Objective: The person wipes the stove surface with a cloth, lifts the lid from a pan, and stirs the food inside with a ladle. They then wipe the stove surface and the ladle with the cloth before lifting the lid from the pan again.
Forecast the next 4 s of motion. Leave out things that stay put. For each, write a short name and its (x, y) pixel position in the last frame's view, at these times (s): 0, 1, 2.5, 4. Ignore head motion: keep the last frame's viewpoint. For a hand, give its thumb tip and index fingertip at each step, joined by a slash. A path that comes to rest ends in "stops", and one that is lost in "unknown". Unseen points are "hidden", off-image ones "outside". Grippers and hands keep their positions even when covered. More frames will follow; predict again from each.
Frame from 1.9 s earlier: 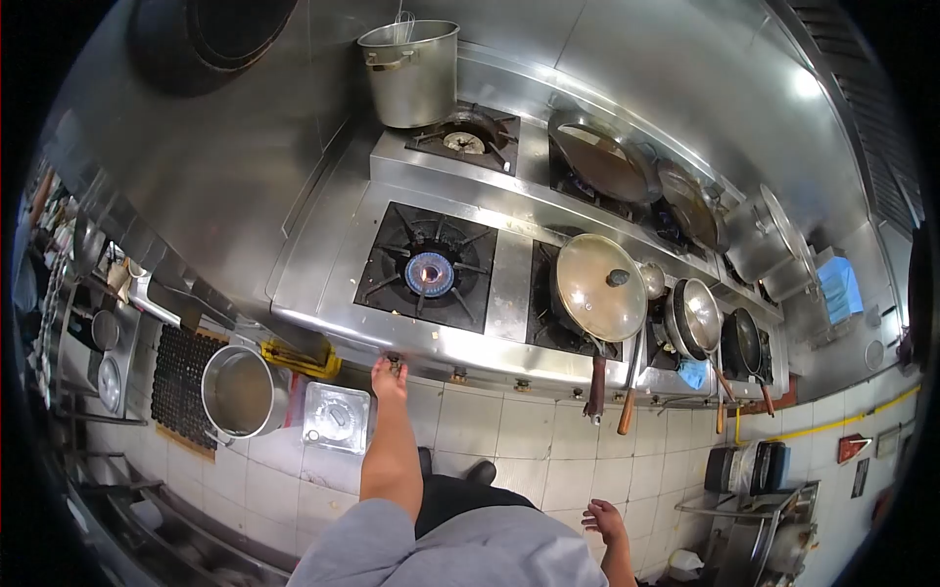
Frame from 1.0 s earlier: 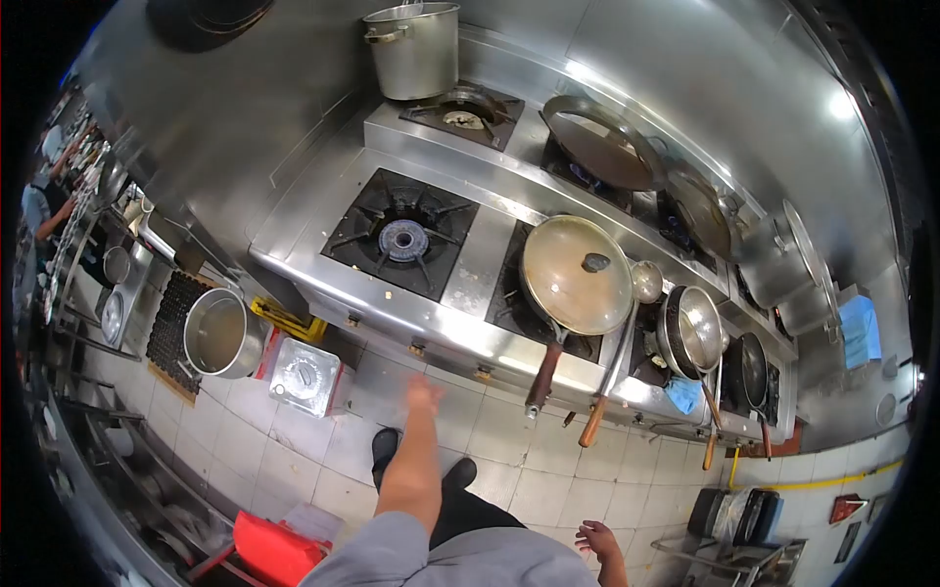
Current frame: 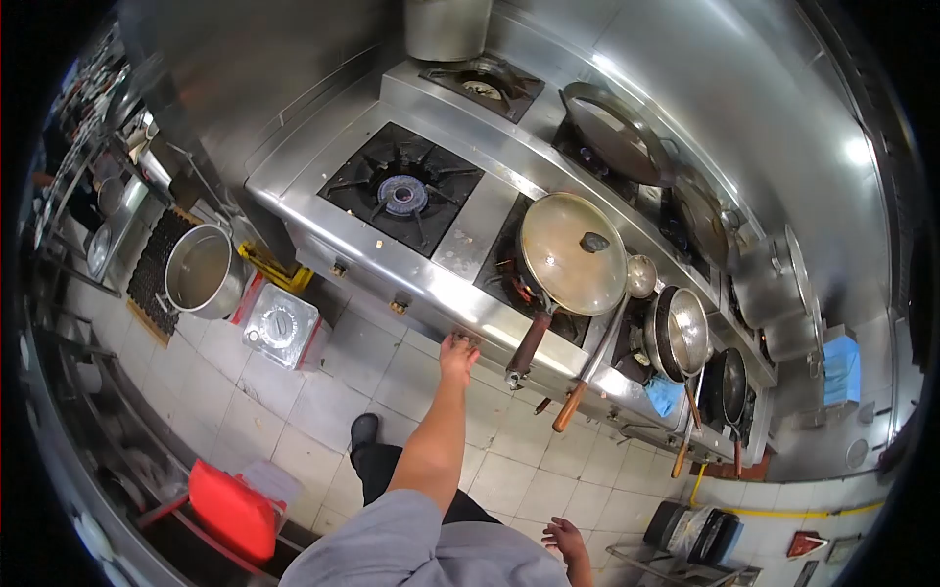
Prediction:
left hand: (463, 334)/(455, 331) (472, 343)/(455, 337) (297, 467)/(300, 456) (155, 476)/(155, 464)
right hand: (550, 523)/(552, 518) (535, 517)/(539, 511) (550, 397)/(538, 388) (344, 474)/(352, 460)

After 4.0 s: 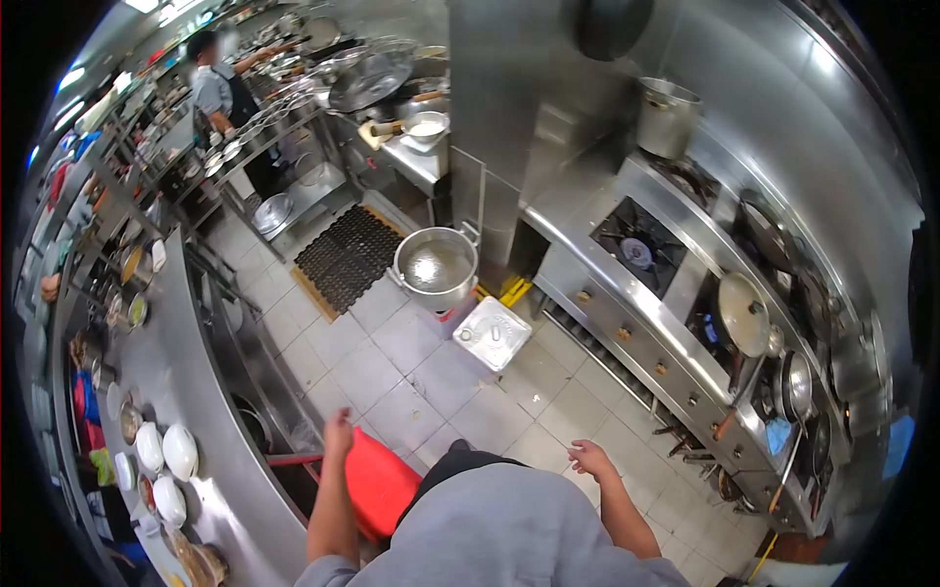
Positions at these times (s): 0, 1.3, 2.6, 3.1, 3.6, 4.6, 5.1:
square metal tin: (492, 333) (492, 333) (433, 376) (375, 397) (339, 416) stops
left hand: (345, 421)/(348, 410) (249, 439)/(229, 424) unknown
right hand: (569, 448)/(572, 441) (546, 436)/(552, 431) (506, 410)/(507, 405) (502, 425)/(505, 423) (511, 432)/(512, 430) unknown

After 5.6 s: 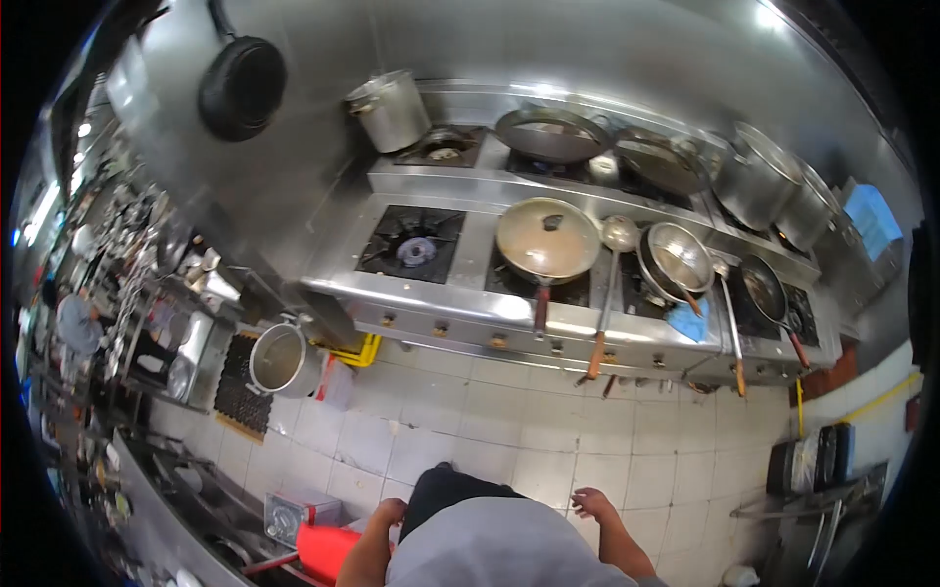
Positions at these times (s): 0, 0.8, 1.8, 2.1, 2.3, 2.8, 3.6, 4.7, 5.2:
blue cloth: (687, 318) (687, 319) (640, 430) (510, 394) (451, 294) (373, 276) (376, 203) (346, 212) (409, 225)
left hand: (412, 503)/(410, 506) (384, 466)/(386, 467) (406, 509)/(408, 510) (367, 512)/(370, 513) (330, 489)/(333, 489) (350, 527)/(354, 528) (322, 479)/(322, 479) (316, 458)/(319, 461) unknown
right hand: (574, 490)/(577, 485) (679, 326)/(696, 318) (636, 415)/(639, 411) (508, 394)/(515, 384) (449, 303)/(454, 286) (367, 286)/(369, 272) (367, 211)/(365, 198) (357, 209)/(344, 202) unknown

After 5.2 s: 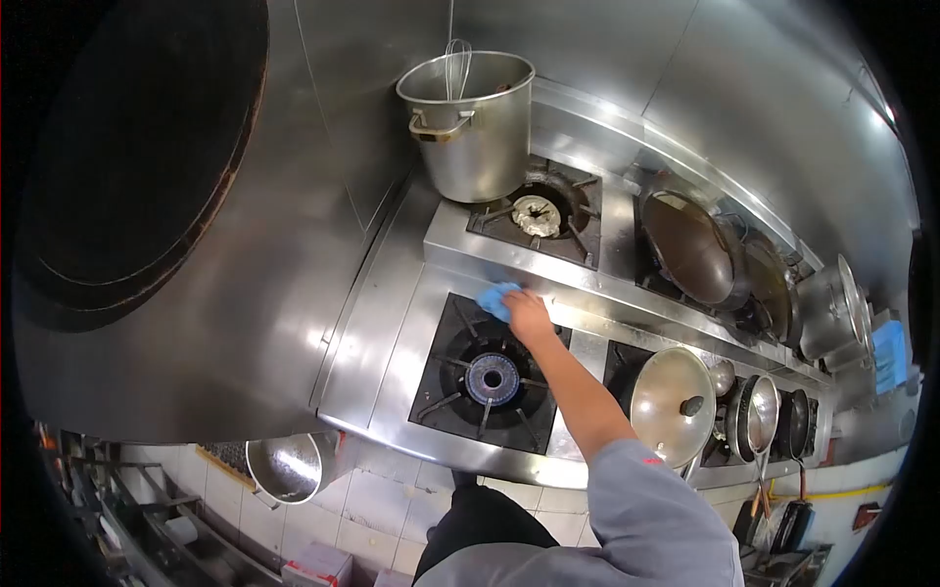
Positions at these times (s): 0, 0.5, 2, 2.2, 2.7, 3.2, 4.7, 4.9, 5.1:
blue cloth: (511, 380) (571, 379) hidden hidden (348, 423) (588, 473) outside (651, 564) (718, 513)

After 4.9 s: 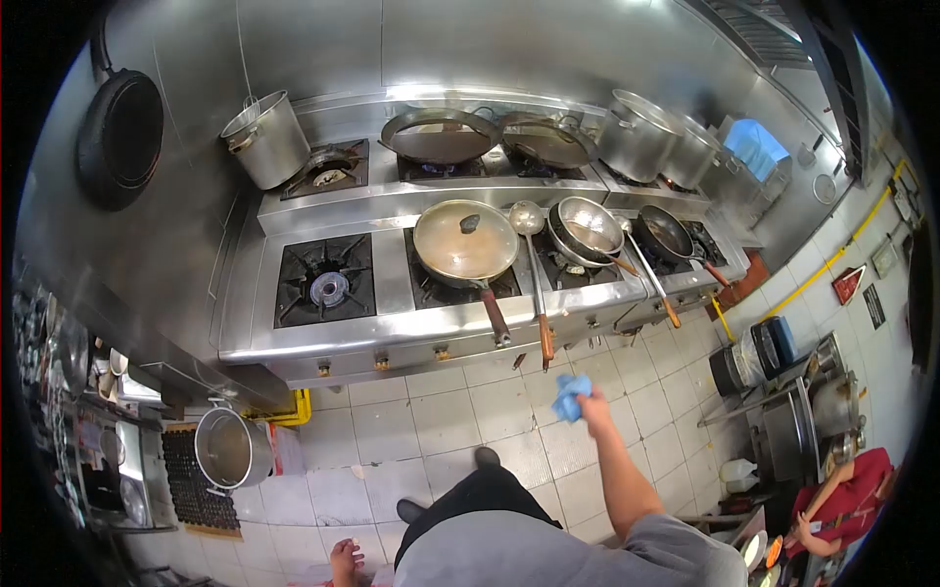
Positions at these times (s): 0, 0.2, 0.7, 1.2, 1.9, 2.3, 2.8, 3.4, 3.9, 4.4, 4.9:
blue cloth: (570, 396) (605, 316) (590, 291) stops
left hand: (350, 541)/(350, 539) (371, 553)/(372, 551) (462, 550)/(459, 549) (453, 512)/(450, 511) (441, 554)/(440, 555) (450, 574)/(449, 574) (434, 569)/(437, 571) (469, 536)/(464, 525) (482, 533)/(474, 530) (457, 527)/(453, 524) (418, 500)/(413, 497)
right hand: (576, 394)/(576, 383) (609, 308)/(612, 301) (569, 331)/(571, 335) (555, 405)/(555, 407) (565, 458)/(564, 458) (577, 475)/(576, 471) (529, 431)/(528, 437) (543, 322)/(540, 326) (472, 229)/(464, 210) stops

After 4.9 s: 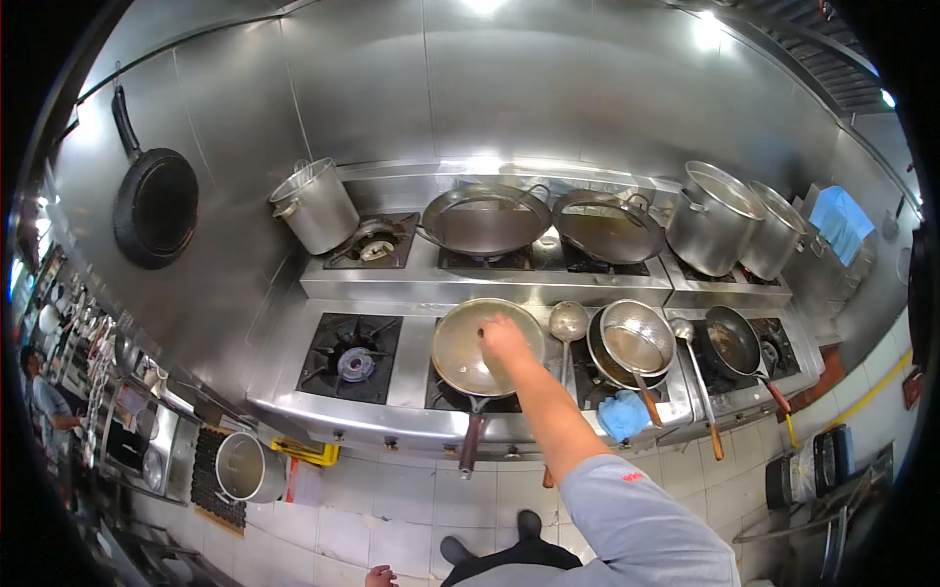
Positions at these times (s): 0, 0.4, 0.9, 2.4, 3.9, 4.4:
glass lid with black knob: (488, 345) (559, 303) (622, 303) (613, 307) stops
steel ladle with wooden handle: (566, 367) (566, 367) (566, 367) (563, 385) (550, 364) (545, 388)
left hand: (388, 570)/(387, 565) outside (444, 584)/(445, 582) (474, 429)/(484, 433) stops
right hand: (485, 338)/(483, 323) (560, 293)/(559, 279) (622, 294)/(623, 282) (543, 448)/(546, 447) (592, 433)/(589, 399) (581, 456)/(582, 421)

